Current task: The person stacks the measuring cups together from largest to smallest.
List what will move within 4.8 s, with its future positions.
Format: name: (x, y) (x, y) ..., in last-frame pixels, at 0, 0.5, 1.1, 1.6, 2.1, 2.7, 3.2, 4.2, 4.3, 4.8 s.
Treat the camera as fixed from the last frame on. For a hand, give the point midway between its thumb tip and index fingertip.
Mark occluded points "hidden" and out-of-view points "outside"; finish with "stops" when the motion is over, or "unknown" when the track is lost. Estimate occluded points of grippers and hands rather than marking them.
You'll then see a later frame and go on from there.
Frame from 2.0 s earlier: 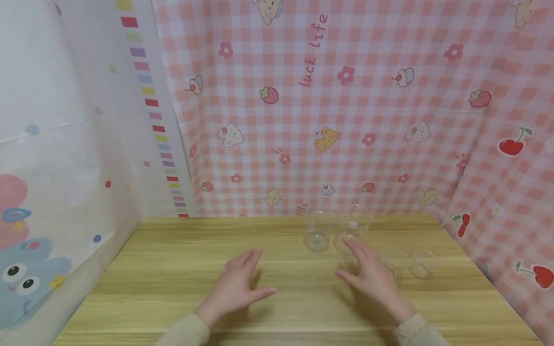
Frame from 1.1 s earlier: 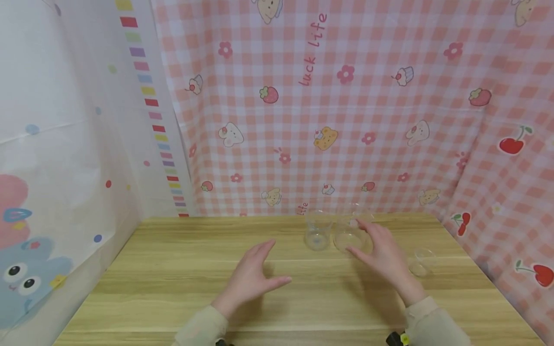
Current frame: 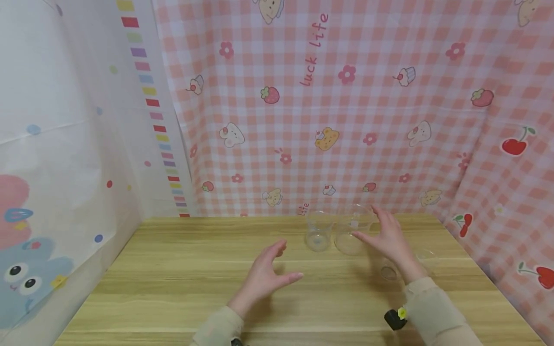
large clear measuring cup: (352, 229) (352, 229) (352, 229) (353, 230) (353, 235) (345, 242) (327, 246) (306, 255) (305, 256) (301, 255)
left hand: (292, 253) (295, 252) (298, 251) (301, 247) (305, 242) (305, 238) (301, 236) (301, 239) stops
right hand: (358, 216) (357, 215) (353, 214) (352, 215) (351, 218) (344, 220) (328, 225) (307, 234) (306, 235) (302, 237)

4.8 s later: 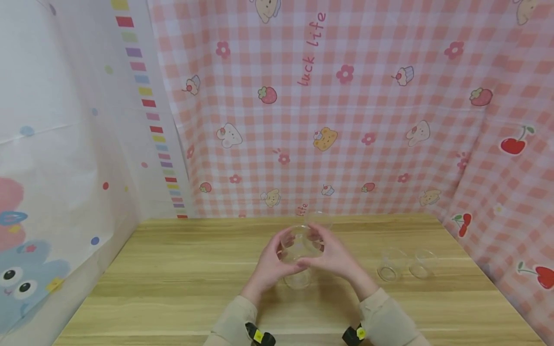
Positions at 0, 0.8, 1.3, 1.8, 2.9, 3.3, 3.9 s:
right hand: (300, 238) (298, 240) (297, 241) (297, 242) (315, 241) (320, 235) (320, 224)

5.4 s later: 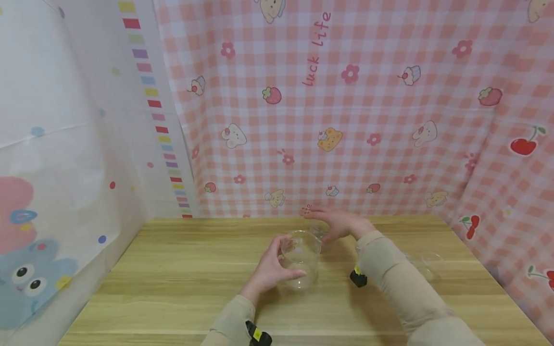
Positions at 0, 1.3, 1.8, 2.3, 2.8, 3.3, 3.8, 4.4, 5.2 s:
medium clear measuring cup: (321, 233) (332, 238) (336, 239) (340, 233) (342, 218) (337, 211) (326, 213) (310, 224) (304, 238)
right hand: (309, 227) (325, 229) (331, 226) (340, 216) (342, 208) (336, 203) (328, 203) (315, 211) (302, 227)

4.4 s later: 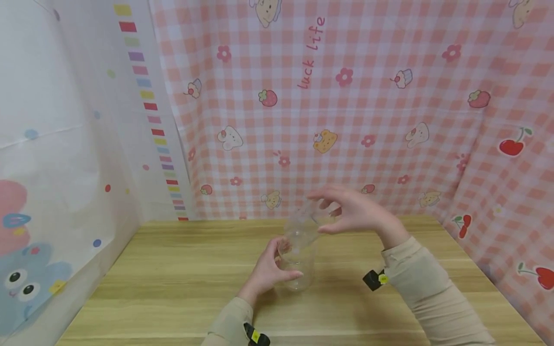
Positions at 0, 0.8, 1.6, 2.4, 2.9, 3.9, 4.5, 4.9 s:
medium clear measuring cup: (306, 224) (301, 238) (298, 249) (296, 258) (295, 260) stops
right hand: (311, 212) (299, 228) (295, 236) (291, 244) (289, 247) stops

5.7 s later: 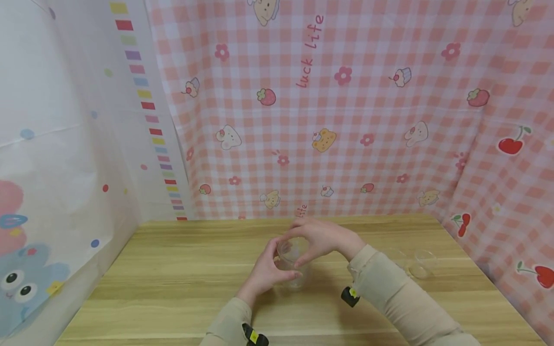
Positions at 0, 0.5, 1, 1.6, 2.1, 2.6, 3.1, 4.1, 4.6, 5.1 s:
right hand: (286, 251) (286, 251) (287, 249) (293, 244) (302, 241) (308, 237) (316, 238) (337, 243) (353, 245) (366, 247)

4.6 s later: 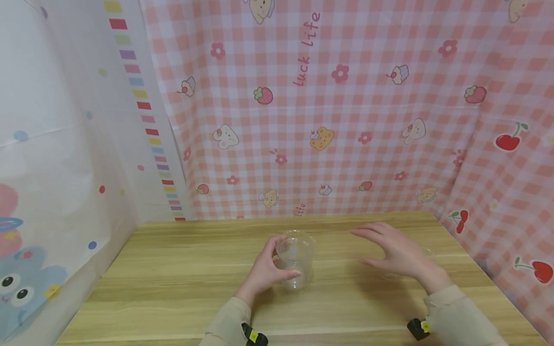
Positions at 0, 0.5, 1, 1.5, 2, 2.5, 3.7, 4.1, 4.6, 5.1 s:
small clear measuring cup: (389, 265) (389, 265) (389, 265) (389, 265) (389, 265) (390, 263) (387, 263) (380, 262) (372, 262) (366, 260)
right hand: (352, 243) (365, 245) (373, 251) (376, 254) (378, 254) (379, 254) (376, 254) (370, 253) (364, 251) (360, 249)

